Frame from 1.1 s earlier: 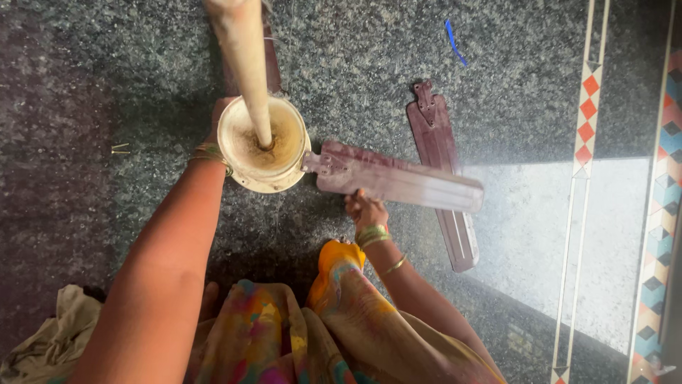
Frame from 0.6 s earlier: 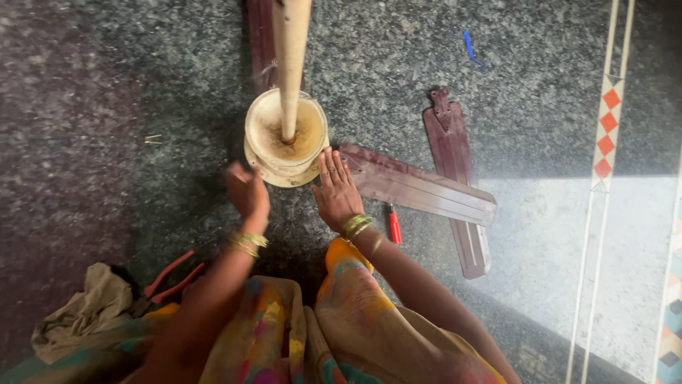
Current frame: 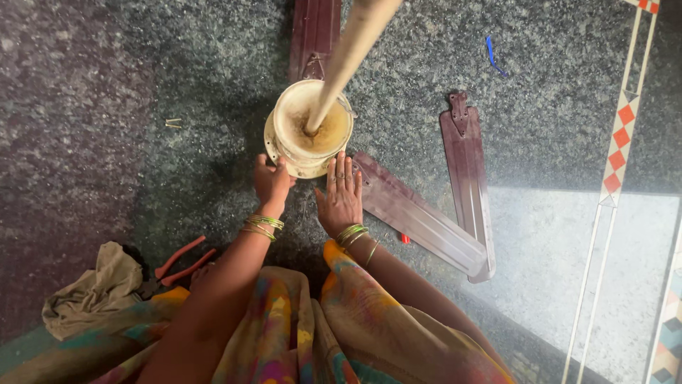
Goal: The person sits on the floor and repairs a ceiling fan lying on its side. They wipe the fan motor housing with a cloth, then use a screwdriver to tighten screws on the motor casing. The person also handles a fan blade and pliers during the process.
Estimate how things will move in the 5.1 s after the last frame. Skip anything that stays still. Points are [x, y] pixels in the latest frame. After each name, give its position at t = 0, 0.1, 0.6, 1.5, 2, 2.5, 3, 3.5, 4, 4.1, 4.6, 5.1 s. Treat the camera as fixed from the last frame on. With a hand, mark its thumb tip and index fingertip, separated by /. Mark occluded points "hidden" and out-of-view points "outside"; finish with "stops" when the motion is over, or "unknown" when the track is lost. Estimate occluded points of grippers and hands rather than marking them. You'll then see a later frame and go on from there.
maroon fan blade: [416, 215] [414, 216] [404, 211] [410, 217] [417, 218] [419, 218] [412, 218] [401, 214] [409, 215] stops
red-handled screwdriver: [405, 237] [405, 237] [405, 237] [405, 237] [405, 237] [412, 248] [431, 248] [362, 165] [339, 168] [336, 167] [328, 166] [330, 166]
left hand: [282, 157]/[275, 157] [283, 156]/[275, 156] [282, 157]/[282, 165] [341, 196]/[352, 160] [356, 198]/[352, 164] [355, 196]/[353, 163] [334, 200]/[345, 173] [332, 195]/[327, 192] [349, 179]/[352, 191] [349, 180]/[353, 191] [352, 180]/[354, 191] [344, 181]/[347, 188]
right hand: [317, 191]/[335, 159] [321, 193]/[341, 159] [376, 219]/[392, 167] [378, 226]/[395, 177] [394, 252]/[402, 239] [403, 269]/[407, 257] [439, 252]/[442, 250] [372, 161]/[377, 157] [353, 175]/[351, 163] [351, 176]/[347, 164] stops

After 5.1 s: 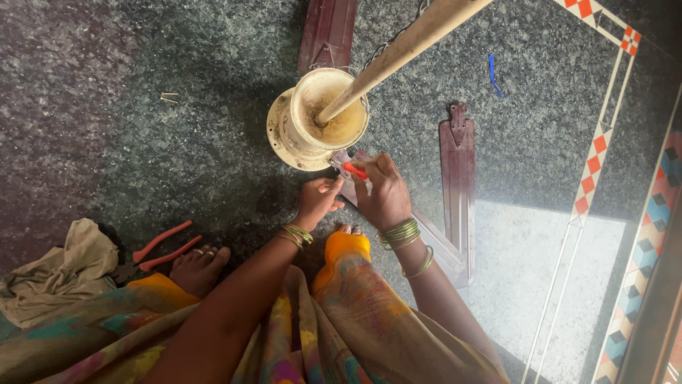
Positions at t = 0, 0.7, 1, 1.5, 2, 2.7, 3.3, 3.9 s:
right hand: [356, 177]/[354, 165] [355, 176]/[351, 164] [354, 176]/[350, 162] [354, 176]/[352, 161] [359, 171]/[357, 156] [369, 168]/[363, 152] stops

